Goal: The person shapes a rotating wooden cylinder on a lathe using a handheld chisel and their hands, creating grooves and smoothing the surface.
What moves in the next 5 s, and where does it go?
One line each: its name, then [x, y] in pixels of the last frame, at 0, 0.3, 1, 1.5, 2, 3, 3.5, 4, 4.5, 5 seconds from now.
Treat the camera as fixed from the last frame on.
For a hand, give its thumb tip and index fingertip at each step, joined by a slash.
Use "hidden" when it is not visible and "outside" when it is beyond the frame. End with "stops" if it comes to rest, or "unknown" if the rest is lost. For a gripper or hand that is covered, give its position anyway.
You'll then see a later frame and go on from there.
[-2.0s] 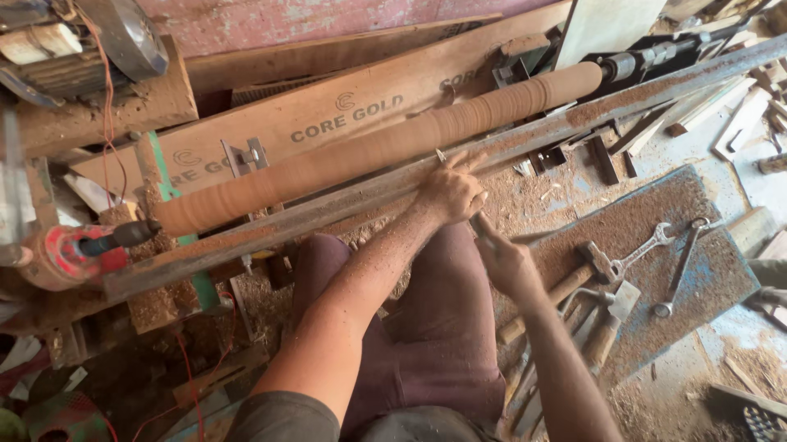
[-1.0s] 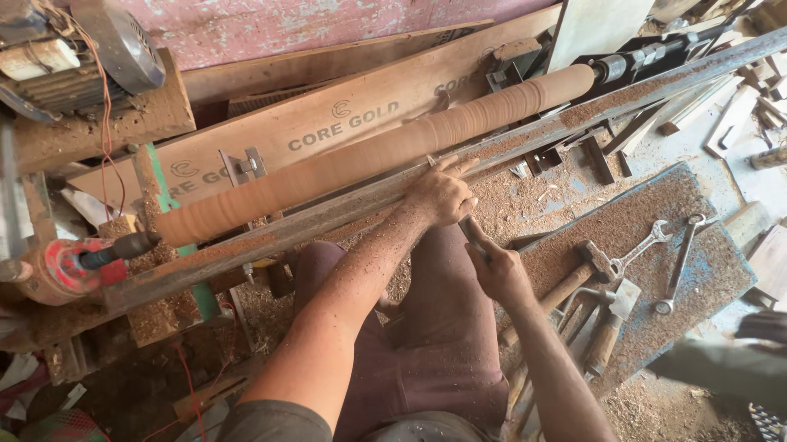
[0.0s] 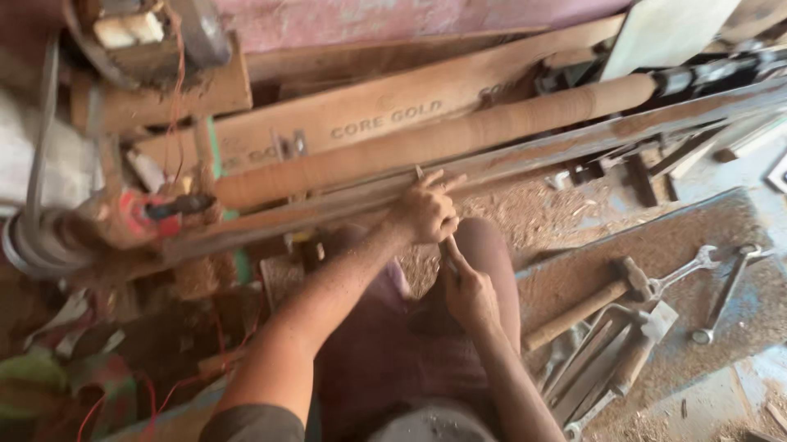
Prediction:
flat steel chisel: [449, 246] [442, 246] [395, 257] [390, 261] [400, 263] [380, 265] [384, 255] [416, 255] [460, 244] [532, 229]
left hand: [452, 223]/[443, 228] [446, 222]/[436, 228] [397, 232]/[391, 237] [396, 233]/[387, 240] [410, 238]/[395, 243] [392, 245]/[379, 241] [388, 232]/[379, 234] [423, 228]/[416, 232] [473, 218]/[462, 224] [551, 215]/[540, 210]
right hand: [447, 271]/[451, 239] [441, 268]/[447, 237] [394, 281]/[398, 247] [389, 280]/[394, 249] [400, 277]/[404, 247] [372, 279]/[385, 253] [381, 275]/[389, 246] [414, 272]/[420, 244] [457, 264]/[465, 234] [531, 246]/[542, 221]

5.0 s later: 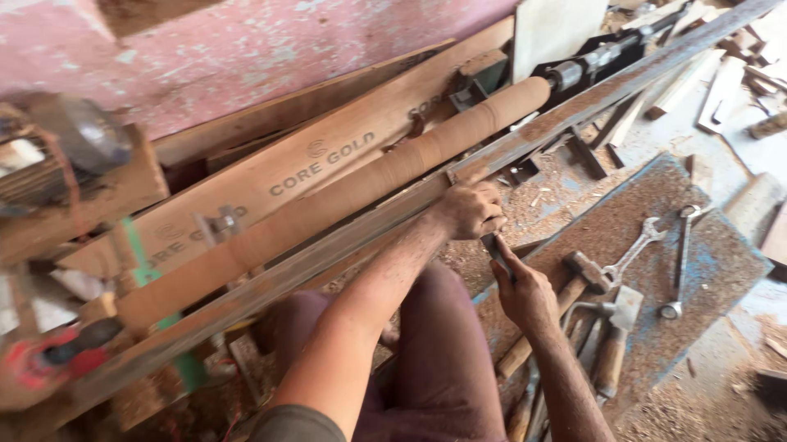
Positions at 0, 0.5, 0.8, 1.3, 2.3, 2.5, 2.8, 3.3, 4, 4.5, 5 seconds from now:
flat steel chisel: [491, 243] [544, 209] [538, 215] [526, 226] [535, 218] [532, 224] [521, 222] [530, 213] [520, 218] [530, 215] [541, 210]
left hand: [506, 224]/[496, 219] [555, 193]/[518, 194] [552, 196]/[511, 197] [543, 209]/[505, 200] [544, 198]/[511, 203] [543, 201]/[509, 208] [533, 198]/[510, 201] [536, 195]/[513, 194] [538, 202]/[520, 188] [538, 199]/[531, 182] [536, 186]/[556, 156]
right hand: [493, 263]/[498, 234] [551, 230]/[554, 204] [547, 234]/[546, 211] [530, 246]/[533, 225] [543, 240]/[541, 218] [542, 240]/[543, 217] [527, 243]/[529, 220] [543, 237]/[542, 213] [529, 239]/[530, 219] [537, 237]/[542, 217] [558, 230]/[556, 206]

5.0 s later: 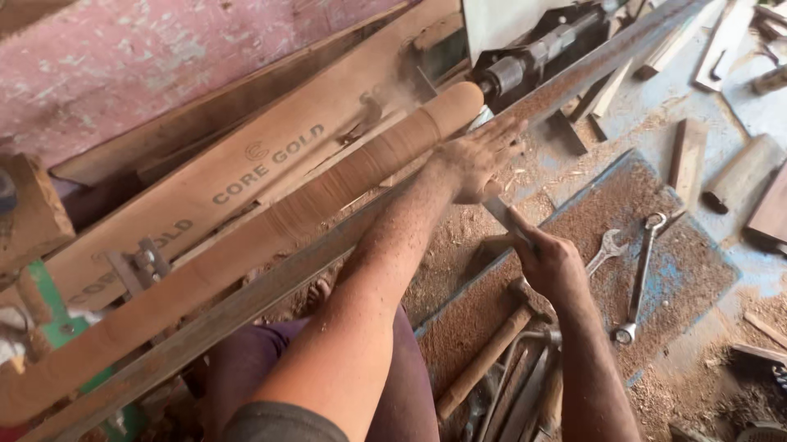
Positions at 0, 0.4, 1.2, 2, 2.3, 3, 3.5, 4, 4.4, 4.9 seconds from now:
flat steel chisel: [497, 209] [486, 210] [508, 195] [504, 194] [496, 200] [505, 193] [495, 197] [496, 194] [501, 192] [490, 189]
left hand: [494, 178]/[519, 140] [495, 184]/[518, 139] [514, 178]/[529, 118] [518, 176]/[519, 118] [515, 183]/[523, 120] [520, 177]/[531, 114] [513, 180]/[538, 120] [512, 182]/[535, 116] [518, 171]/[532, 109] [515, 174]/[542, 110]
right hand: [512, 235]/[513, 206] [493, 240]/[495, 219] [522, 218]/[513, 197] [520, 223]/[513, 205] [506, 234]/[504, 212] [519, 224]/[520, 203] [505, 224]/[500, 206] [507, 226]/[506, 208] [516, 219]/[519, 198] [493, 219]/[500, 199]

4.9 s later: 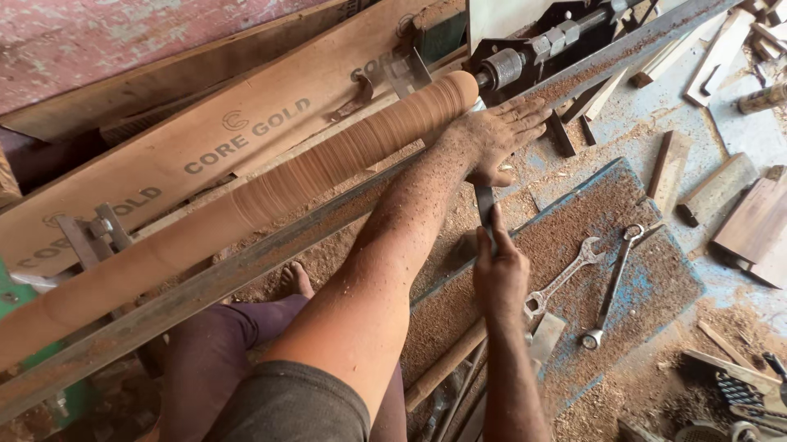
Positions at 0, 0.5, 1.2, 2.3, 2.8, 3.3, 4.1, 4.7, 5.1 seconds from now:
flat steel chisel: [484, 203] [494, 219] [437, 398] [412, 407] stops
wide-tipped steel gouge: hidden hidden [490, 403] [477, 405] [466, 410] [511, 223] [499, 190] [499, 199] [493, 198]
left hand: [508, 188]/[541, 126] [509, 186]/[531, 137] [277, 354]/[275, 323] [302, 379]/[308, 354] [341, 389]/[349, 361] [437, 270]/[457, 245] [457, 221]/[477, 157] [462, 228]/[472, 164] [457, 223]/[472, 163]
right hand: [483, 233]/[492, 213] [492, 244]/[502, 217] [423, 421]/[432, 410] [463, 406]/[472, 403] outside [526, 277]/[526, 263] [511, 221]/[514, 205] [536, 221]/[523, 207] [504, 229]/[513, 212]

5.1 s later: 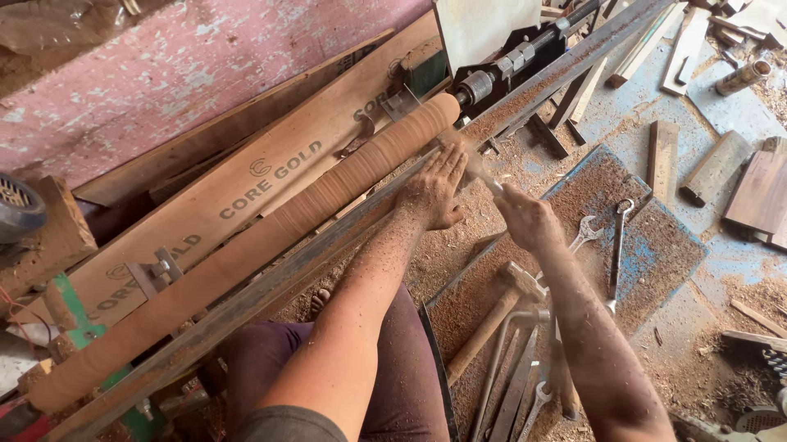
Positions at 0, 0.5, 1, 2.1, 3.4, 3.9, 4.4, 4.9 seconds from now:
right hand: [501, 205]/[508, 191] [494, 202]/[497, 193] [495, 204]/[503, 188] [508, 196]/[507, 183] [511, 189]/[512, 199] [506, 190]/[501, 179] [509, 194]/[510, 186] [502, 195]/[492, 177]

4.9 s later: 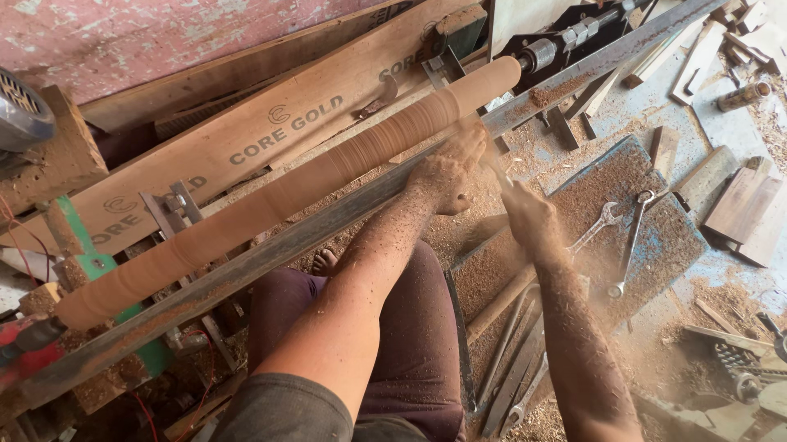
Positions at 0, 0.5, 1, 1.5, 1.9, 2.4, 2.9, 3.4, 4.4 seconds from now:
wide-tipped steel gouge: [499, 172] [495, 170] [494, 173] [493, 174] [491, 174] [484, 179] [482, 180] [474, 186] [473, 190]
left hand: [467, 203]/[483, 137] [455, 197]/[474, 140] [454, 203]/[471, 143] [452, 205]/[468, 144] [454, 206]/[468, 143] [453, 212]/[461, 148] [451, 214]/[458, 147] [436, 211]/[450, 152] [437, 221]/[446, 156]
right hand: [509, 194]/[502, 174] [511, 195]/[511, 190] [508, 195]/[510, 187] [504, 195]/[510, 181] [506, 189]/[504, 193] [494, 198]/[494, 192] [489, 201]/[489, 181] [480, 206]/[476, 185] [478, 203]/[492, 186]

